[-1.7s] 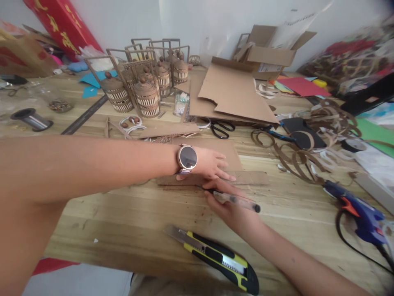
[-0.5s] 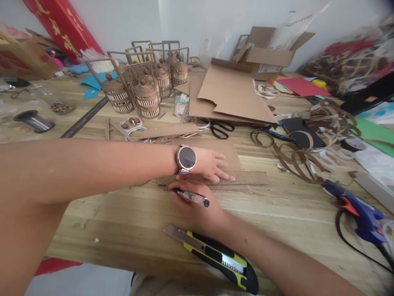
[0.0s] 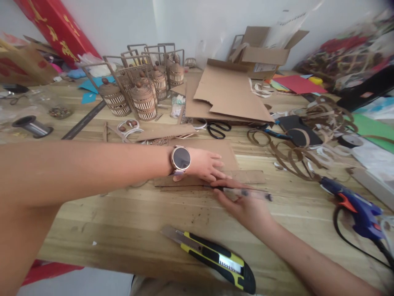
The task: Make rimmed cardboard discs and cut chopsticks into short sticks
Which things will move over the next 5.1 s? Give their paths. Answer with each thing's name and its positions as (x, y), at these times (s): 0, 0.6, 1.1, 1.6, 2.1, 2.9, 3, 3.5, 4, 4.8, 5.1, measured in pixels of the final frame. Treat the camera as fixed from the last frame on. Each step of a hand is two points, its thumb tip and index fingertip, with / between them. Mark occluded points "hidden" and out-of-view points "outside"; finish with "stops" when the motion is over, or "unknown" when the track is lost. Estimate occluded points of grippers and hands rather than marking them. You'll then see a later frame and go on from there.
clear pen with black ends: (241, 192) (313, 197) (216, 191) (232, 184) (346, 184) (218, 142) stops
yellow and black utility knife: (214, 256) (214, 256) (214, 256) (214, 256) (214, 256) (203, 249) (203, 249) (219, 236) (258, 230) (263, 227) (260, 227)
long straight cardboard strip: (211, 179) (210, 180) (212, 178) (211, 178) (210, 179) (212, 177) (213, 177) (206, 160) stops
rectangular cardboard sheet: (203, 156) (203, 156) (203, 156) (203, 156) (203, 156) (203, 156) (203, 156) (203, 156) (204, 170) stops
small cardboard disc: hidden hidden hidden hidden hidden (190, 165) (191, 164) (188, 151) stops
left hand: (180, 169)/(208, 189) (188, 171)/(204, 187) (183, 169)/(211, 189) (184, 167)/(209, 180) (184, 169)/(203, 187) (186, 185)/(187, 181) (187, 181)/(187, 179) (185, 160)/(184, 158) (196, 191)/(201, 180) (179, 187)/(195, 184) (180, 187)/(195, 185)
right hand: (217, 188)/(211, 187) (264, 187)/(260, 187) (196, 190)/(194, 190) (210, 187)/(208, 188) (287, 176)/(288, 175) (204, 260)/(206, 237) (202, 261)/(204, 239) (215, 245)/(209, 240) (243, 210)/(240, 209) (254, 226)/(231, 197) (252, 229)/(226, 199)

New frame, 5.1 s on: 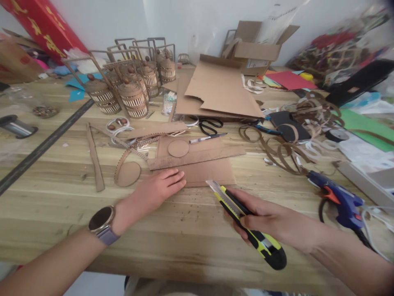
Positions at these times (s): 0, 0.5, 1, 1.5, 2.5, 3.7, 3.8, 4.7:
yellow and black utility knife: (246, 222) (222, 184) (205, 178) (203, 178) (207, 176) (201, 178) (203, 178) (211, 180)
left hand: (170, 185)/(186, 183) (180, 167)/(184, 166) (197, 166)/(196, 147) (198, 167)/(196, 150) (198, 168)/(199, 153) stops
right hand: (238, 224)/(215, 195) (218, 186)/(217, 187) (199, 181)/(204, 177) (198, 180)/(201, 175) (211, 177)/(212, 179) (209, 178)/(202, 180) (210, 180)/(204, 181) (216, 178)/(214, 183)

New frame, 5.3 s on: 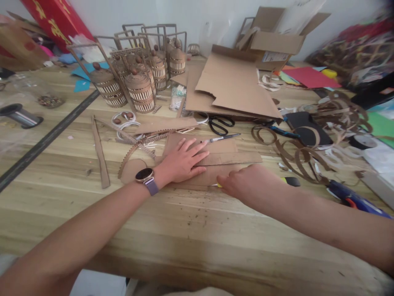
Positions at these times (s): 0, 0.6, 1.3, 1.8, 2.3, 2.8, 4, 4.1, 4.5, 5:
yellow and black utility knife: (229, 184) (239, 186) (249, 187) (261, 189) (288, 192) (221, 184) (214, 181) (216, 181) (231, 183) (262, 187)
right hand: (233, 183)/(229, 186) (242, 184)/(240, 186) (247, 186)/(248, 186) (260, 187)/(259, 188) (276, 192)/(279, 189) (213, 186)/(219, 184) (210, 183)/(208, 182) (213, 183)/(214, 184) (233, 184)/(230, 186) (261, 185)/(259, 189)

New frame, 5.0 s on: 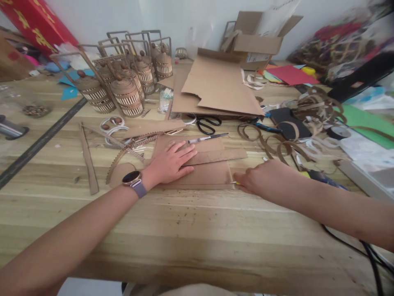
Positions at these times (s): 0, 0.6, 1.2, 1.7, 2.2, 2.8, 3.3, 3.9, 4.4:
yellow and black utility knife: (247, 182) (267, 181) (201, 180) (214, 181) (261, 183) (219, 183) (187, 180) stops
left hand: (194, 169)/(196, 151) (194, 169)/(197, 151) (194, 168)/(196, 152) (194, 168)/(197, 152) (194, 168)/(197, 151) (188, 152)/(191, 153) (187, 165)/(193, 152) stops
right hand: (247, 180)/(246, 184) (252, 183)/(258, 182) (193, 183)/(200, 181) (207, 181)/(212, 182) (253, 183)/(255, 180) (211, 186)/(216, 183) (179, 185)/(183, 174) (178, 185)/(183, 179) (182, 181)/(182, 178)

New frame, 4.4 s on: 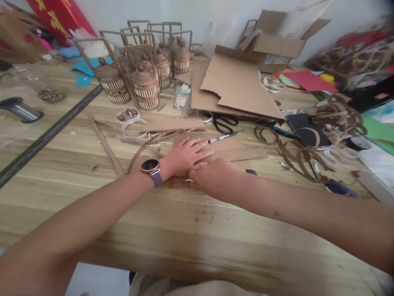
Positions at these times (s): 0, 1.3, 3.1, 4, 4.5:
yellow and black utility knife: (201, 179) (222, 179) hidden (197, 180) (197, 178)
right hand: (200, 179)/(199, 176) (216, 179)/(218, 179) unknown

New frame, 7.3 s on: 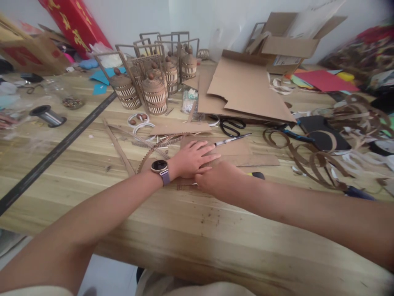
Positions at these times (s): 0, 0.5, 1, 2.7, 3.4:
yellow and black utility knife: (208, 182) (270, 183) (281, 167) (275, 166) (275, 166)
rectangular cardboard sheet: (219, 165) (219, 165) (219, 165) (222, 175) (206, 172)
left hand: (209, 169)/(218, 156) (211, 168)/(217, 155) (212, 167)/(219, 152) (185, 189)/(187, 170) unknown
right hand: (213, 180)/(207, 183) (259, 183)/(258, 183) (264, 169)/(261, 163) (260, 190)/(256, 166) (258, 194)/(248, 178)

